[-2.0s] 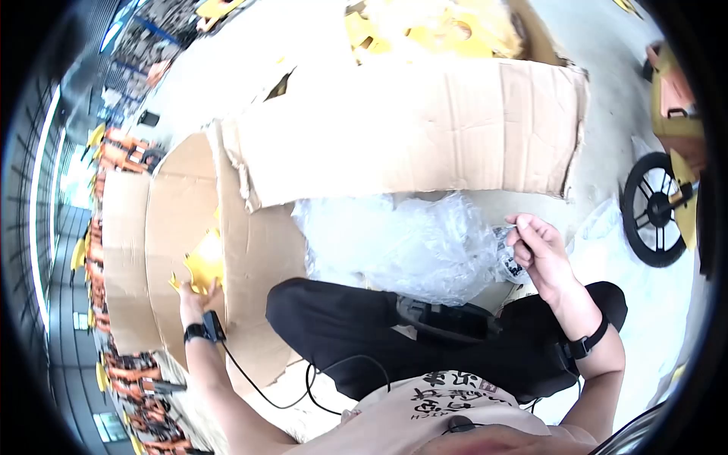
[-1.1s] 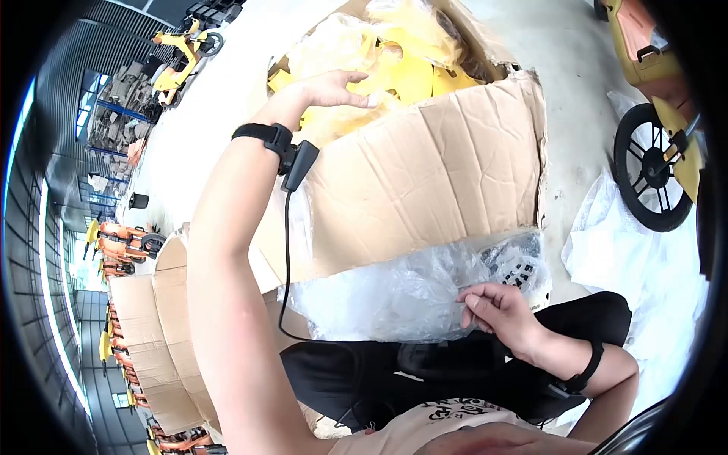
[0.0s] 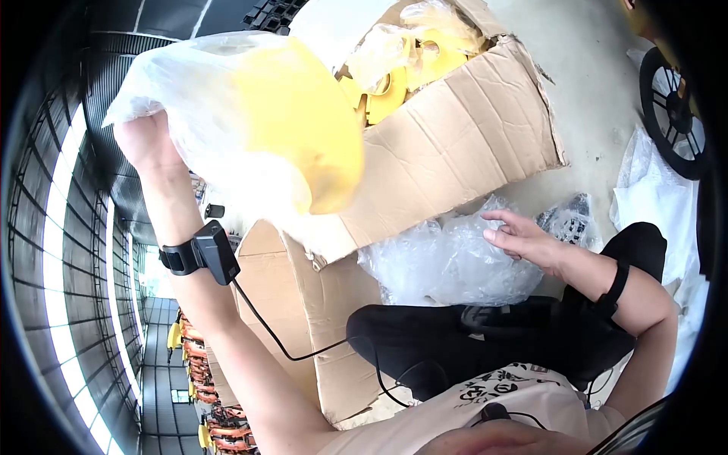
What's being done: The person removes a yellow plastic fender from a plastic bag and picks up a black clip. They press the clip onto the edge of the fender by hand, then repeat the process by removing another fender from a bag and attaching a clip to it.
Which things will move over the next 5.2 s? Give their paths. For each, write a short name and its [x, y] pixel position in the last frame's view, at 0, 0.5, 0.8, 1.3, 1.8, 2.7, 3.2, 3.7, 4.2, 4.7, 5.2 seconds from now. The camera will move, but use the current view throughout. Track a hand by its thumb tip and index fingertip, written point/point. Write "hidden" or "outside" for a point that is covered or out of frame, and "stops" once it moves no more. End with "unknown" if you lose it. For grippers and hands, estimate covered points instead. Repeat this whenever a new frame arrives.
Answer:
yellow plastic fender: [301, 125] [445, 240] [417, 230] [439, 207] [486, 211] [445, 225] [485, 256] [485, 256] [506, 246] [475, 268] [456, 261]
clear plastic bag: [233, 119] [349, 237] [344, 258] [344, 266] [416, 263] [407, 217] [383, 260] [388, 259] [404, 261] stops
left hand: [139, 88]/[154, 69] [235, 198]/[246, 173] [288, 264]/[298, 240] [293, 293]/[302, 272] [344, 274]/[356, 260] [384, 234]/[351, 218] [308, 219]/[308, 184] [312, 277]/[313, 270] [366, 252]/[363, 234] [450, 261]/[451, 255] [438, 270]/[440, 244]
right hand: [488, 229]/[485, 223] [484, 323]/[465, 304] [490, 258]/[486, 285] [483, 249]/[493, 240] [521, 176]/[528, 181] [338, 188]/[348, 200] [213, 254]/[208, 240] [502, 246]/[509, 243] [500, 282]/[507, 270] [475, 302]/[484, 294] [494, 229]/[482, 241]

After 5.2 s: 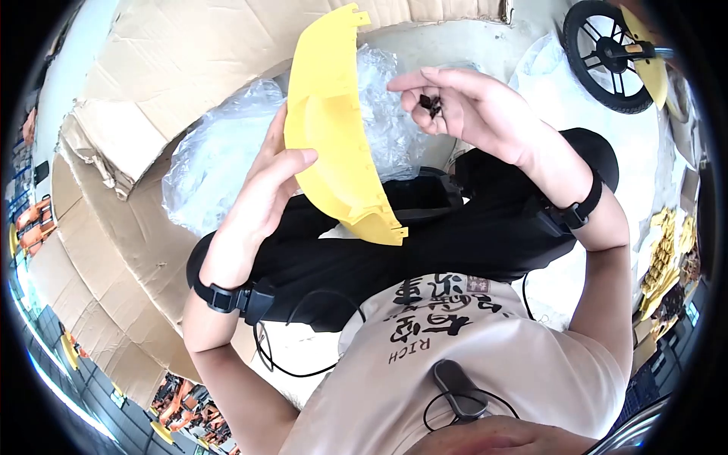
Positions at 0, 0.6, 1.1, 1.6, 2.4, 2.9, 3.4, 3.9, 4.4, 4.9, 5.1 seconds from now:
yellow plastic fender: [333, 131] [344, 119] [345, 117] [353, 121] [359, 115] [362, 118] [369, 127] [380, 141] [348, 121] [343, 97] [356, 98]
small black clip: [429, 104] [442, 71] [436, 60] [453, 61] [449, 38] [447, 47] [440, 45] [450, 41] [372, 9] [413, 22] [429, 29]
small black clip: hidden hidden hidden hidden hidden hidden hidden hidden hidden [414, 99] [416, 116]
left hand: [315, 152]/[301, 106] [329, 140]/[309, 91] [334, 138]/[314, 89] [340, 145]/[319, 89] [345, 159]/[321, 83] [335, 177]/[315, 78] [348, 181]/[326, 86] [344, 185]/[340, 85] [327, 143]/[319, 92] [327, 149]/[289, 67] [331, 149]/[299, 66]
right hand: [426, 77]/[393, 97] [445, 60]/[413, 50] [449, 55]/[418, 48] [456, 40]/[425, 50] [463, 36]/[446, 24] [458, 44]/[452, 38] [451, 42]/[439, 37] [483, 29]/outside [443, 60]/[417, 51] [426, 97]/[396, 89] [432, 107]/[410, 93]

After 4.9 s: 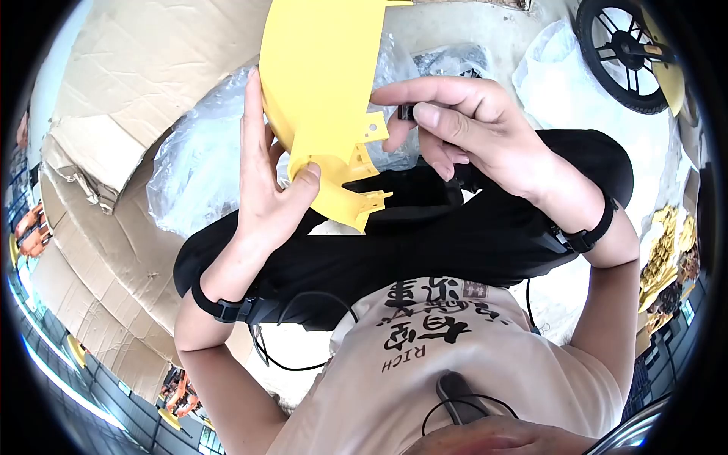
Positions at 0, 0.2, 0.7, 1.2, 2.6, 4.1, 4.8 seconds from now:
yellow plastic fender: [324, 97] [340, 98] [340, 100] [355, 107] [335, 116] [316, 93] [266, 96]
small black clip: [408, 6] [429, 15] [428, 16] [447, 38] [355, 16] outside hidden
small black clip: [406, 111] [408, 135] [408, 142] [403, 157] [333, 108] [325, 121] [298, 105]
left hand: [305, 163]/[255, 71] [310, 163]/[265, 68] [311, 162]/[270, 71] [327, 154]/[273, 67] [310, 167]/[281, 86] [309, 171]/[242, 94] [270, 150]/[181, 82]
right hand: [421, 111]/[384, 97] [429, 126]/[402, 105] [427, 128]/[405, 117] [424, 149]/[417, 131] [430, 86]/[405, 76] [389, 179]/[375, 188] [404, 138]/[385, 136]

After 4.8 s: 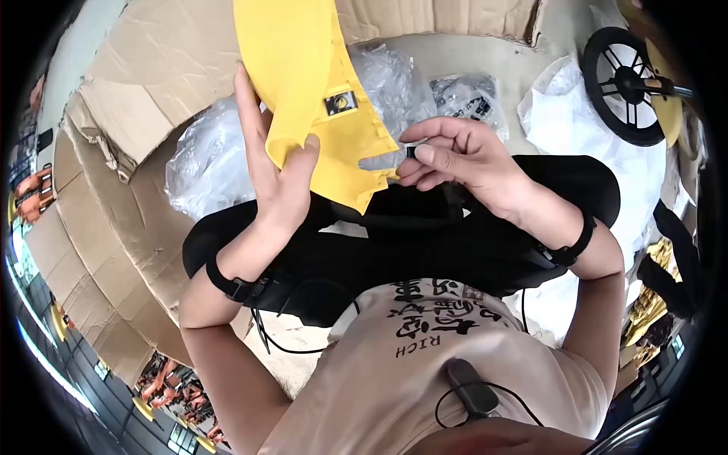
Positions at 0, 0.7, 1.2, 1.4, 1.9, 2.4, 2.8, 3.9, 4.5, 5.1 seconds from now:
yellow plastic fender: [313, 91] [348, 119] [360, 125] [370, 131] [368, 180] [372, 165] [380, 170] [379, 164] [379, 170] [381, 186]
small black clip: [339, 104] [397, 154] [410, 157] [419, 178] hidden hidden hidden hidden hidden hidden
small black clip: [411, 151] [399, 184] [397, 192] [398, 167] [398, 104] [398, 48] [399, 52] [395, 55] [409, 72] [410, 79]
small black clip: hidden hidden hidden hidden [416, 166] [403, 197] [409, 180] [400, 187] [393, 198] [385, 195]
left hand: [309, 137]/[239, 64] [356, 143]/[261, 56] [353, 153]/[273, 61] [354, 141]/[271, 55] [346, 129]/[366, 128] [348, 129]/[367, 132] [350, 127]/[376, 137] [351, 130]/[374, 138] [361, 138]/[382, 147] [359, 142]/[383, 158]
right hand: [422, 142]/[405, 141] [410, 176]/[403, 175] [404, 180]/[399, 182] [404, 185]/[400, 182] [430, 168]/[410, 156] [418, 199]/[409, 186] [421, 183]/[414, 171] [410, 188]/[402, 166] [406, 198]/[393, 166] [399, 189]/[385, 168]

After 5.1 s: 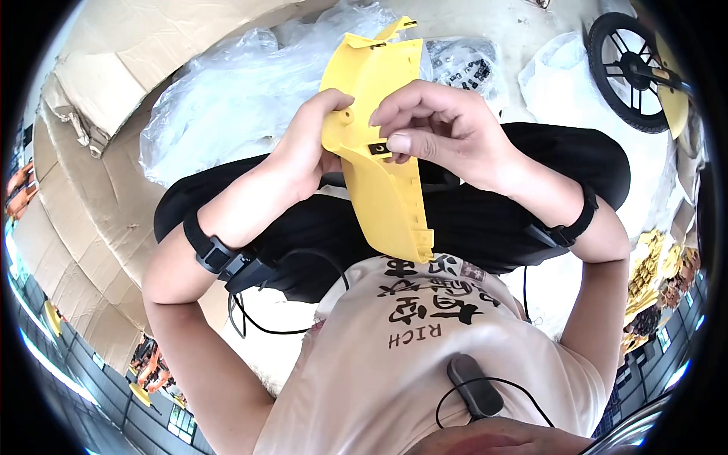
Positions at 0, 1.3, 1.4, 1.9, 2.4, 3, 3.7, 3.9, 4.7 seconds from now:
yellow plastic fender: [373, 142] [358, 131] [357, 133] [350, 136] [355, 129] [357, 123] [353, 135] [350, 135] [347, 105]
small black clip: [379, 148] [381, 141] [386, 142] [391, 129] [393, 126] [393, 127] [388, 146] [378, 147] [340, 76]
small black clip: hidden hidden hidden hidden hidden [475, 71] [425, 82] [420, 112] [428, 96]
left hand: [347, 90]/[376, 111] [330, 80]/[354, 89] [329, 81]/[354, 90] [328, 75]/[355, 81] [330, 74]/[351, 79] [329, 75]/[345, 78] [325, 82]/[343, 81] [323, 82]/[347, 86] [296, 50]/[325, 64]
right hand: [396, 141]/[379, 117] [467, 73]/[463, 67] [459, 81]/[455, 71] [453, 83]/[452, 75] [451, 80]/[448, 78] [477, 59]/[471, 60] [430, 87]/[397, 77] [429, 117]/[396, 101] [437, 97]/[416, 90]

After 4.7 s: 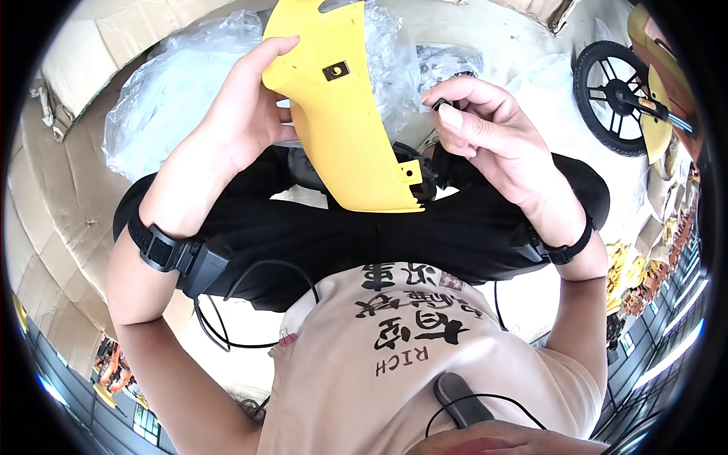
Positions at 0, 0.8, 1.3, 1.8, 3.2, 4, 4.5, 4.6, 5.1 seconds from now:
yellow plastic fender: [339, 102] [323, 89] [328, 98] [325, 103] [322, 106] [328, 110] [348, 139] [341, 165] hidden
small black clip: hidden hidden hidden hidden hidden hidden outside [283, 2] hidden
small black clip: [336, 71] [315, 55] [317, 61] [324, 74] [318, 75] [313, 73] [391, 139] [362, 148] hidden
small black clip: [441, 106] [427, 121] [421, 148] [401, 163] [401, 165] [385, 177] [446, 226] [464, 248] hidden
left hand: [295, 34]/[319, 55] [277, 34]/[301, 48] [284, 38]/[307, 53] [280, 45]/[304, 58] [281, 46]/[301, 54] [280, 52]/[305, 61] [308, 103]/[329, 97] [271, 134]/[314, 116] unknown
right hand: [452, 109]/[427, 98] [442, 119]/[415, 110] [438, 146]/[427, 130] [416, 163]/[408, 146] [411, 153]/[390, 145] [407, 165]/[384, 163] [529, 23]/[501, 15] [555, 17]/[528, 3] [565, 21]/[539, 8]

